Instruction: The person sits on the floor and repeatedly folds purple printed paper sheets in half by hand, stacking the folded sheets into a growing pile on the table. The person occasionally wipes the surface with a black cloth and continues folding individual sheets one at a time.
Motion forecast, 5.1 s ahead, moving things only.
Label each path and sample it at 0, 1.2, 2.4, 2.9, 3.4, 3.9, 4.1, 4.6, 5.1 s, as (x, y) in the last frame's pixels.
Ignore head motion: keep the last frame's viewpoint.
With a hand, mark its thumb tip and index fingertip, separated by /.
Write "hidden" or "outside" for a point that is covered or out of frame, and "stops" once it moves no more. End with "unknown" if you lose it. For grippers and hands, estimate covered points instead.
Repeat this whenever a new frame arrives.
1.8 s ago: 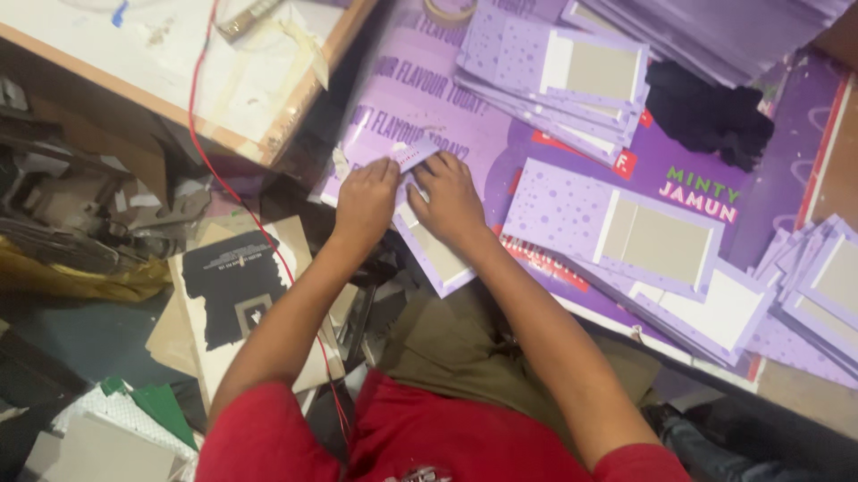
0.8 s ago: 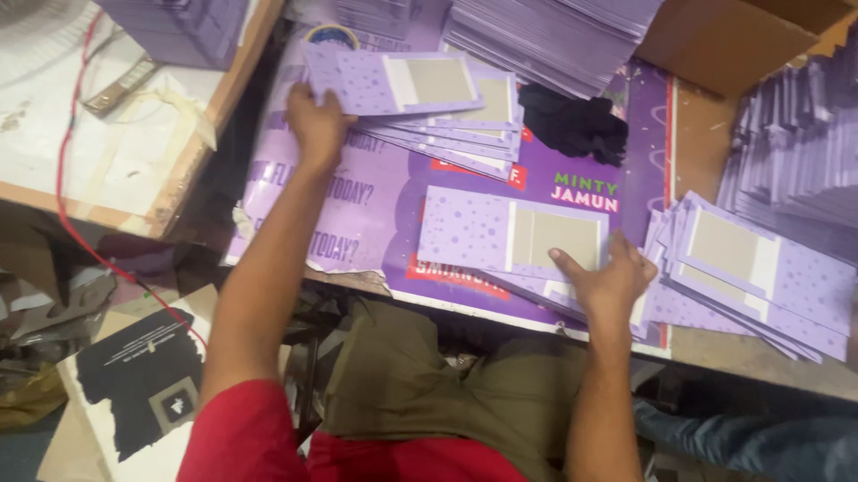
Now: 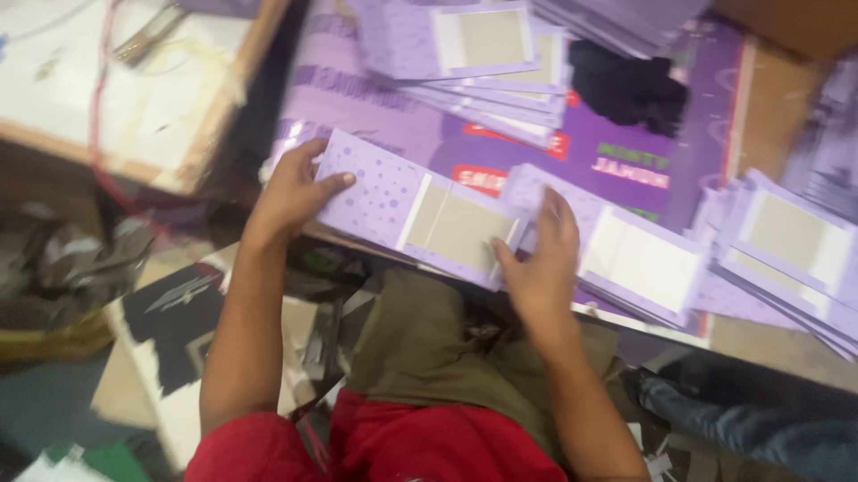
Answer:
purple dotted sheet with grey panel: (416, 212) (374, 233) (398, 243) (399, 202) (397, 202) (394, 224) (399, 213) stops
black cloth: (627, 88) (627, 88) (627, 88) (627, 88) (666, 89) (403, 187) (419, 192) (336, 179) (369, 193)
left hand: (352, 182)/(345, 152) (342, 183)/(331, 173) (339, 196)/(316, 171) (346, 174)/(315, 146) (393, 205)/(370, 160) (390, 222)/(391, 172) (391, 229)/(405, 188) (343, 202)/(345, 179) (392, 230)/(400, 208)
right hand: (492, 242)/(529, 195) (383, 225)/(379, 208) (343, 244)/(342, 201) (532, 142)/(556, 106) (687, 93)/(684, 85) (400, 256)/(417, 220) (408, 253)/(445, 207) (403, 262)/(446, 215) (402, 262)/(437, 217)

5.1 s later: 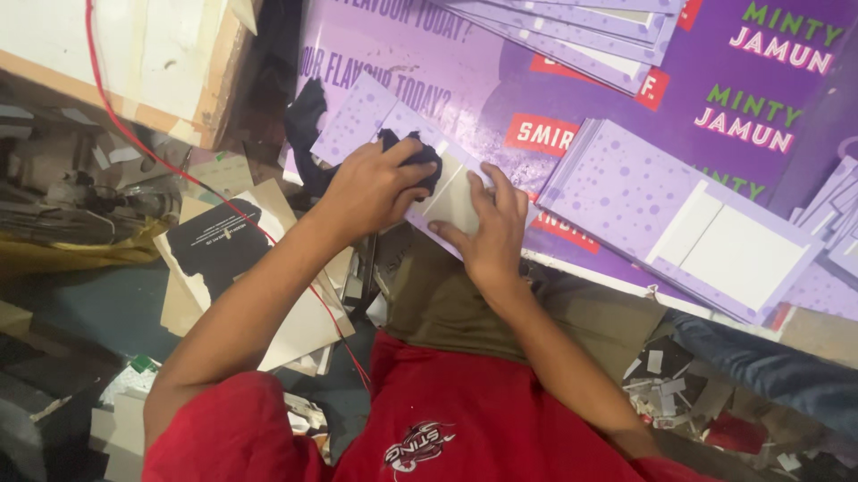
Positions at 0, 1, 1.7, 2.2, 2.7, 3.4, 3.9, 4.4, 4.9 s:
purple dotted sheet with grey panel: (422, 171) (423, 168) (427, 163) (420, 166) (420, 146) (448, 154) (448, 149) (444, 148) (430, 149)
black cloth: (389, 154) (395, 125) (416, 112) (325, 223) outside outside outside outside outside
left hand: (419, 195)/(427, 169) (432, 158)/(440, 146) (450, 141)/(456, 130) (351, 250)/(348, 244) outside (418, 125)/(418, 81) (434, 134)/(430, 134) (414, 109)/(386, 55) (772, 129)/(793, 93)
right hand: (431, 228)/(471, 175) (432, 224)/(459, 179) (432, 221)/(461, 177) (429, 221)/(458, 178) (442, 205)/(463, 178) (448, 209)/(476, 165) (450, 209)/(478, 168) (451, 206)/(482, 165) (476, 209)/(484, 166)

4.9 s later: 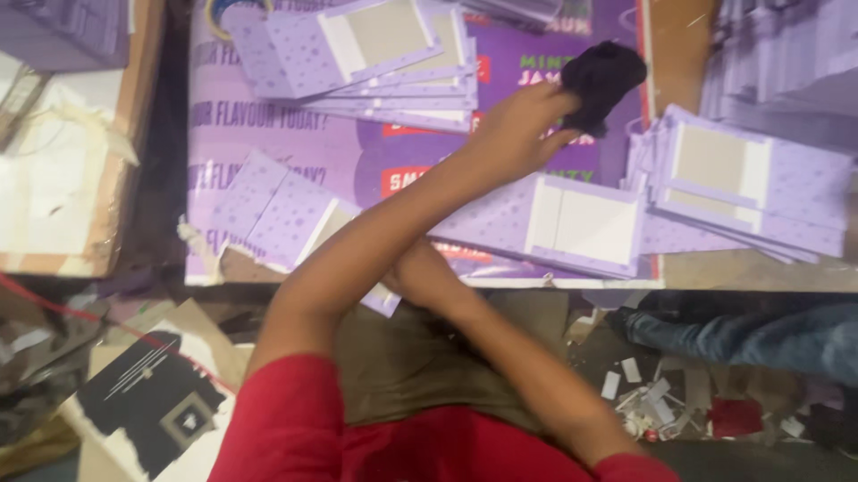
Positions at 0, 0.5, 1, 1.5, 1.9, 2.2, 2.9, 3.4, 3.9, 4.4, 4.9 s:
purple dotted sheet with grey panel: (306, 225) (292, 211) (285, 251) (293, 237) (292, 230) (300, 234) (309, 236) (305, 241) (287, 239) (276, 249) (246, 196)
black cloth: (599, 83) (381, 77) (236, 215) (233, 206) (227, 186) (232, 194) (237, 194) (214, 164) (572, 85) (598, 103) (598, 103)
left hand: (570, 138)/(571, 109) (402, 122)/(407, 84) (308, 201)/(301, 189) (298, 175)/(295, 164) (287, 170)/(286, 159) (294, 185)/(293, 170) (298, 197)/(298, 178) (239, 174)/(240, 155) (512, 188)/(530, 103) (269, 188)/(240, 174) (198, 165)/(167, 142)
right hand: (364, 265)/(361, 226) (365, 258)/(365, 227) (335, 252)/(323, 209) (341, 249)/(328, 207) (337, 249)/(325, 209) (339, 248)/(324, 210) (339, 251)/(327, 213) (335, 250)/(322, 213) (328, 241)/(323, 202) (331, 250)/(315, 214) (358, 241)/(347, 207)

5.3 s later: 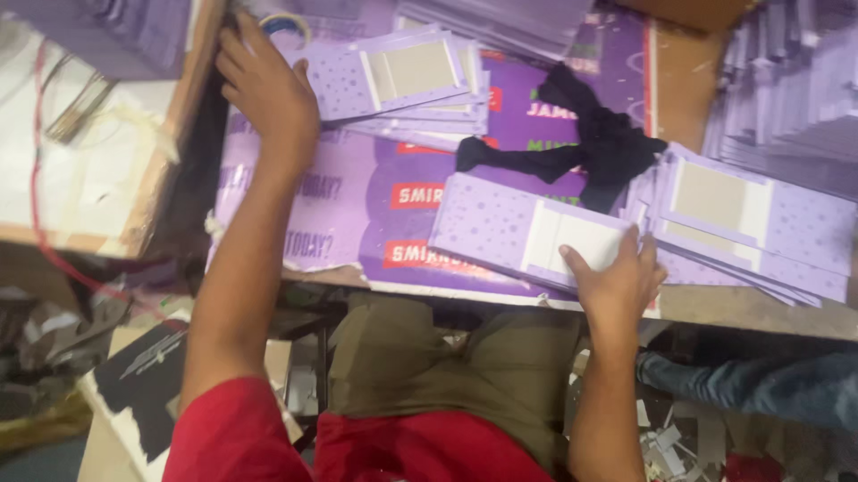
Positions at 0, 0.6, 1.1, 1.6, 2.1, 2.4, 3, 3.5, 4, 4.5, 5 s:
purple dotted sheet with grey panel: (369, 78) (388, 95) stops
purple dotted sheet with white panel: (536, 234) (518, 236) (511, 231) (529, 239) (515, 231) (517, 241) (521, 223) (522, 228) (522, 231) (530, 227) (514, 220)
left hand: (305, 62)/(255, 22) (457, 213)/(444, 196) (446, 212)/(453, 189) (469, 200)/(467, 178) (466, 198)/(465, 168) (513, 218)/(521, 174) (467, 191)/(462, 174) (488, 193)/(483, 173) (491, 196)/(485, 184) (466, 201)/(454, 186) (479, 203)/(467, 173)
right hand: (565, 251)/(636, 224) (594, 269)/(648, 249) (610, 263)/(650, 245) (515, 287)/(511, 254) (519, 274)/(514, 248) (516, 277)/(512, 250) (519, 277)/(505, 252) (526, 261)/(514, 238) (542, 229)/(541, 201) (527, 266)/(518, 248) (496, 267)/(498, 224)

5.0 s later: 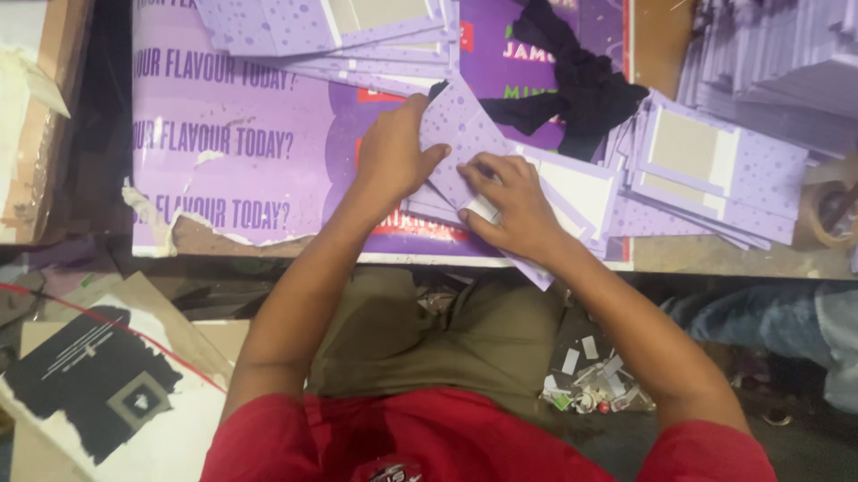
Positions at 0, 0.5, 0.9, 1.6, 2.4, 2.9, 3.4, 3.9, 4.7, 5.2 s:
purple dotted sheet with white panel: (483, 167) (493, 204) (498, 193) (304, 2) outside outside outside outside outside hidden
purple dotted sheet with white panel: (563, 183) (563, 183) (563, 183) (505, 174) (502, 170) (526, 166) (493, 158) (491, 170) (518, 169) outside
purple dotted sheet with pale panel: hidden hidden hidden hidden hidden (449, 175) (449, 175) (449, 175) (449, 175) (510, 183)
left hand: (442, 151)/(426, 117) (445, 158)/(452, 141) (456, 176)/(455, 154) (244, 26)/(243, 21) (440, 149)/(411, 106) (541, 190)/(551, 132) (440, 149)/(434, 119) (417, 145)/(421, 133) (525, 208)/(515, 129) (220, 1)/outside
right hand: (465, 220)/(465, 173) (472, 170)/(475, 136) (506, 140)/(498, 127) (528, 115)/(523, 99) (490, 215)/(483, 166) (494, 219)/(483, 175) (490, 216)/(475, 199) (490, 218)/(470, 198) (505, 208)/(498, 176) (515, 189)/(519, 171)

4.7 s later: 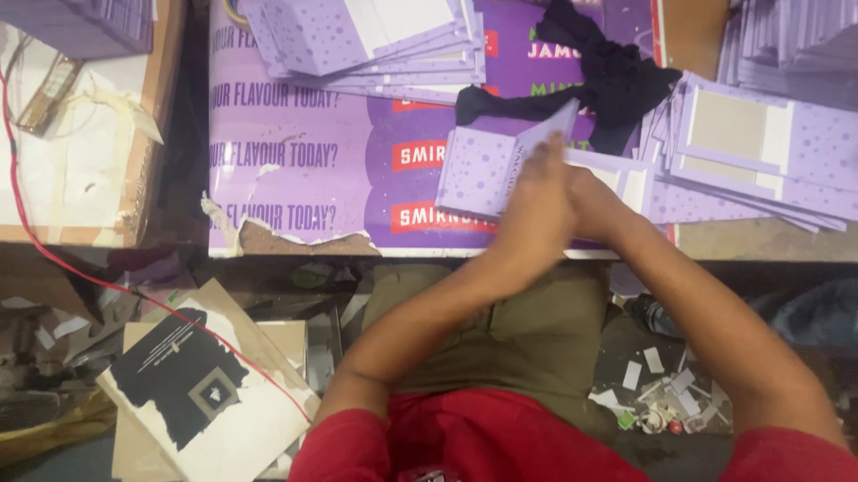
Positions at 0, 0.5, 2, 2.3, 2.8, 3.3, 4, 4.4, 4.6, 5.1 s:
purple dotted sheet with white panel: (543, 161) (342, 18) (361, 53) (361, 53) (361, 53) (361, 53) (361, 53) hidden hidden hidden
purple dotted sheet with pale panel: (480, 174) (538, 178) (525, 180) (524, 181) (522, 181) (520, 178) (516, 174) (541, 190) (529, 184) (518, 169)
left hand: (554, 203)/(541, 125) (272, 30)/(235, 4) (449, 149)/(439, 137) (463, 146)/(454, 139) (471, 128)/(469, 107) (482, 120)/(488, 105) (447, 135)/(452, 136) (551, 147)/(536, 144) (524, 138)/(512, 140) (470, 124)/(468, 115)
right hand: (535, 206)/(528, 175) (544, 185)/(547, 167) (527, 222)/(524, 184) (533, 209)/(524, 175) (533, 186)/(530, 162) (538, 178)/(532, 156) (537, 176)/(531, 153) (524, 186)/(532, 172) (529, 177)/(530, 154) (522, 205)/(517, 192)

